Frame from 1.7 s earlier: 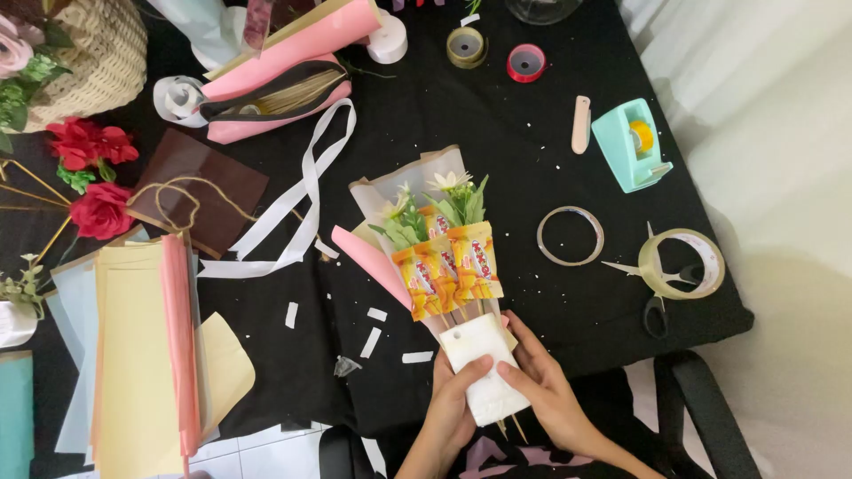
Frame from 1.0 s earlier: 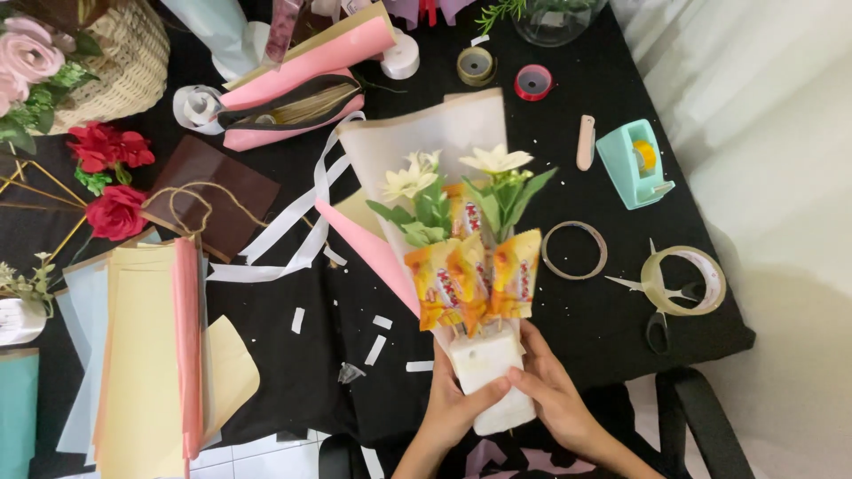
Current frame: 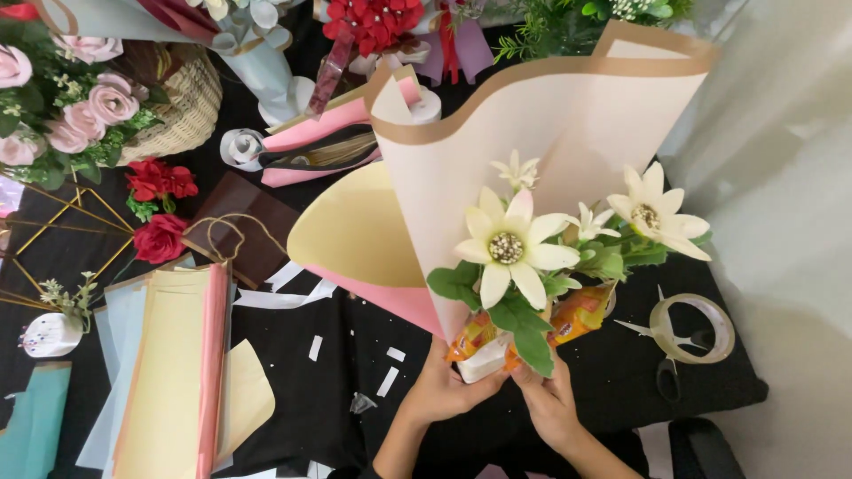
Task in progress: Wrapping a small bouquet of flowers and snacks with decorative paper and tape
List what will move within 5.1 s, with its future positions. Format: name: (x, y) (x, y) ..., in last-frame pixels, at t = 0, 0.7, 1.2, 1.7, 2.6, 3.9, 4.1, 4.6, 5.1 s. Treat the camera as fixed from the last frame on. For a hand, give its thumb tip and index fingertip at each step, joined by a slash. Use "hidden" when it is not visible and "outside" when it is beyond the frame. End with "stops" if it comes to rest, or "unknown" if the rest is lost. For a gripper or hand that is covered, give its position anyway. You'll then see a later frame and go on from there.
bouquet of white flowers and snacks: (513, 286) (471, 290) (474, 288) (473, 287) (473, 293) (468, 270) (533, 316) (415, 307) (430, 331)
left hand: (505, 373)/(483, 318) (509, 364)/(484, 335) (506, 355)/(479, 324) (500, 376)/(485, 353) (506, 374)/(477, 369) (482, 375)/(454, 332) (402, 348)/(417, 350) (295, 334)/(342, 309) (327, 358)/(362, 339)
right hand: (518, 365)/(513, 331) (518, 372)/(519, 340) (515, 369)/(518, 338) (512, 369)/(514, 340) (510, 375)/(512, 344) (513, 388)/(517, 322) (563, 354)/(578, 312) (683, 224)/(674, 228) (669, 229)/(662, 233)

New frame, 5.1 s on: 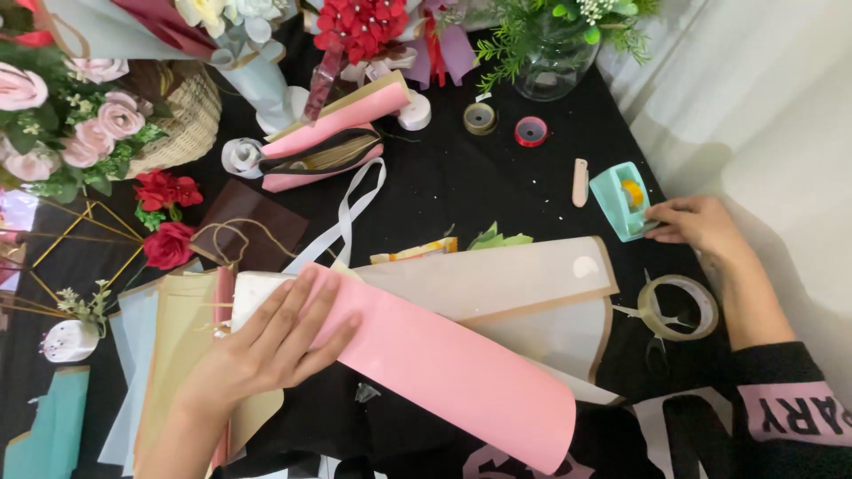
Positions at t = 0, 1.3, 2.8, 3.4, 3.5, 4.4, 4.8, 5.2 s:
bouquet of white flowers and snacks: (419, 306) (445, 333) (478, 349) (479, 357) (478, 356) (477, 356) (479, 365) (477, 369)
piece of clear tape: hidden hidden (453, 259) (382, 276) (381, 277) (384, 293) hidden hidden
left hand: (325, 334)/(356, 314) (336, 333)/(349, 317) (376, 333)/(391, 310) (356, 325)/(403, 333) (359, 326)/(402, 333) (362, 332)/(398, 339) (362, 350)/(396, 356) (362, 351)/(396, 357)
right hand: (650, 210)/(644, 216) (672, 229)/(663, 235) (481, 246)/(491, 250) (378, 276)/(403, 265) (378, 279)/(403, 267) (381, 297)/(409, 278) (371, 309)/(398, 296) (372, 309)/(391, 293)

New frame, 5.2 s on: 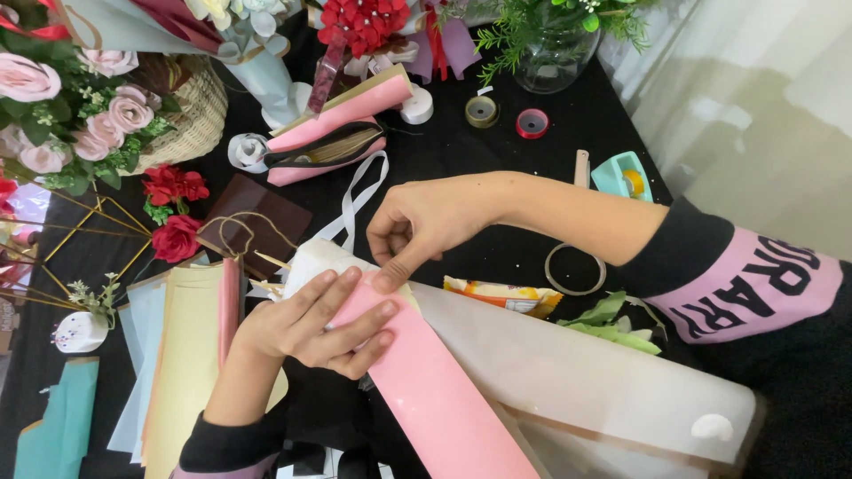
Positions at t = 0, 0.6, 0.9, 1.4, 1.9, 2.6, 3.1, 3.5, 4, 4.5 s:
bouquet of white flowers and snacks: (479, 353) (337, 203) (305, 196) (330, 199) (392, 188) (474, 265) (478, 274) (484, 276) (487, 282) (486, 284)
left hand: (367, 335)/(399, 341) (388, 268)/(375, 269) (407, 265)/(365, 248) (423, 266)/(396, 245) (432, 274)/(381, 238) (493, 338)/(494, 314) (503, 349)/(505, 335) (505, 350)/(496, 335) (499, 360)/(483, 339) (494, 360)/(475, 342)
right hand: (376, 293)/(395, 279) (438, 185)/(422, 163) (409, 252)/(396, 203) (410, 255)/(408, 224) (469, 215)/(443, 193) (528, 217)/(471, 236) (534, 331)/(515, 334) (510, 340)/(500, 334) (509, 346)/(500, 343) (506, 348)/(495, 340)

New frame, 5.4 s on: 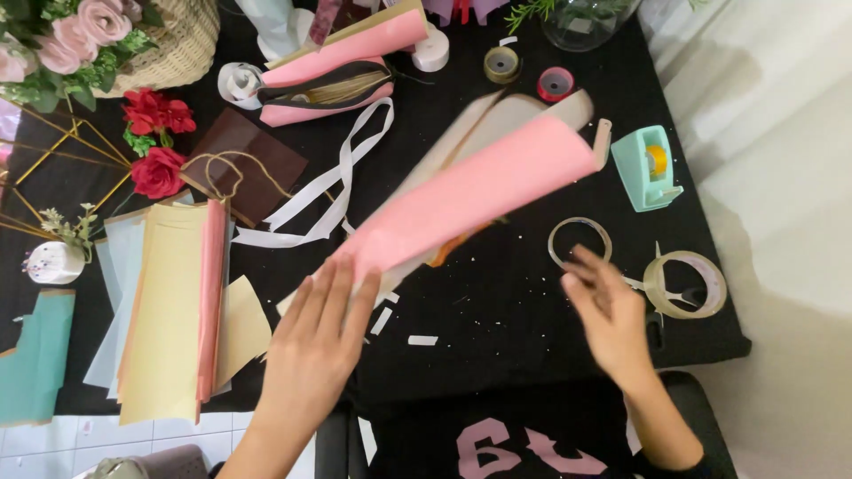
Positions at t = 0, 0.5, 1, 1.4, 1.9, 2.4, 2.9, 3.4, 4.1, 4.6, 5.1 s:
bouquet of white flowers and snacks: (433, 213) (407, 177) (387, 163) (386, 154) (395, 148) (407, 142) (422, 129) (416, 97) (438, 113) (452, 116) (447, 109)
piece of clear tape: hidden hidden hidden hidden hidden hidden (658, 215) (563, 210) (377, 225) (393, 222) (390, 220)
left hand: (343, 305)/(371, 269) (327, 275)/(340, 243) (309, 257)/(318, 232) (318, 252)/(321, 227) (326, 246)/(329, 225) (337, 251)/(338, 221) (342, 238)/(359, 234) (349, 240)/(336, 233) (373, 228)/(366, 227) (385, 225)/(391, 209) (376, 225)/(386, 209)
right hand: (567, 281)/(574, 250) (674, 184)/(672, 187) (671, 183)/(666, 186) (677, 201)/(670, 204) (666, 208)/(659, 211) (673, 210)/(664, 212) (663, 216)/(658, 215) (573, 218)/(571, 221) (389, 218)/(387, 221) (397, 214)/(399, 218) (394, 216)/(395, 218)

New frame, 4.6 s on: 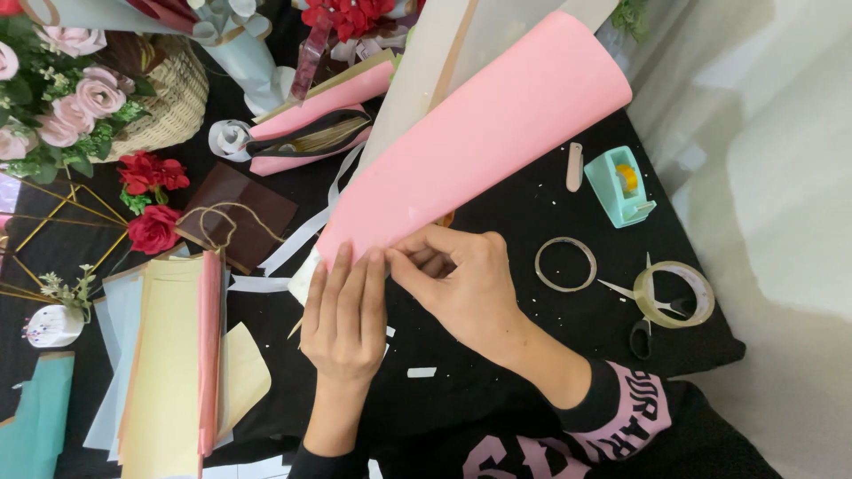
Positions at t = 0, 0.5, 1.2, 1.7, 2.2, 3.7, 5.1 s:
bouquet of white flowers and snacks: (433, 160) (426, 156) (413, 148) (402, 145) (389, 150) (456, 263) (466, 253)
left hand: (378, 265)/(384, 249) (371, 266)/(378, 250) (359, 260)/(368, 245) (360, 269)/(355, 252) (368, 270)/(351, 266) (355, 272)/(357, 212) (137, 395)/(122, 404)
right hand: (390, 253)/(391, 257) (386, 256)/(388, 258) (408, 276)/(380, 262) (366, 288)/(382, 277) (366, 275)/(376, 279) (494, 357)/(500, 308) (540, 305)/(561, 256)

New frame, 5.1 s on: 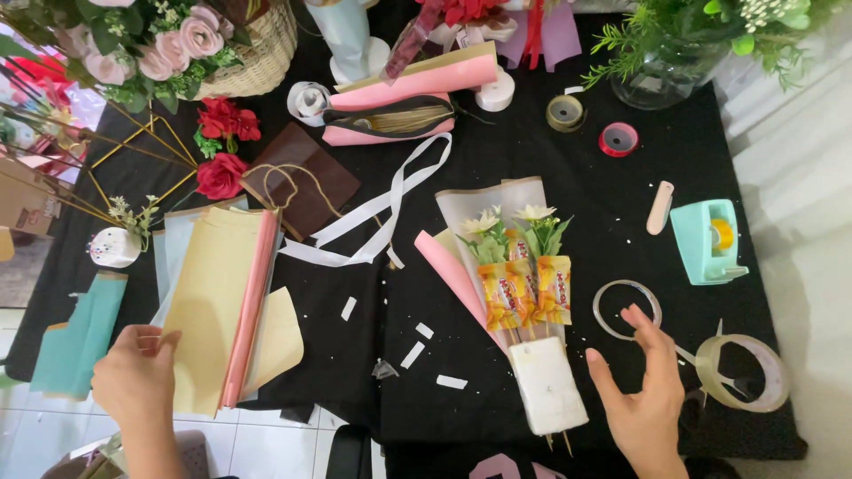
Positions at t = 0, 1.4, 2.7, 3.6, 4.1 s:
pink and cream wrapping sheet: (224, 309) (488, 330) (481, 256) (597, 319) (725, 325)
left hand: (171, 335)/(157, 339) (402, 290)/(420, 275) (508, 342)/(491, 281) (549, 393)/(509, 322) (518, 381)/(483, 359)
right hand: (596, 354)/(633, 308) (557, 358)/(551, 274) (540, 379)/(543, 343) (572, 355)/(572, 334) (675, 359)/(682, 331)

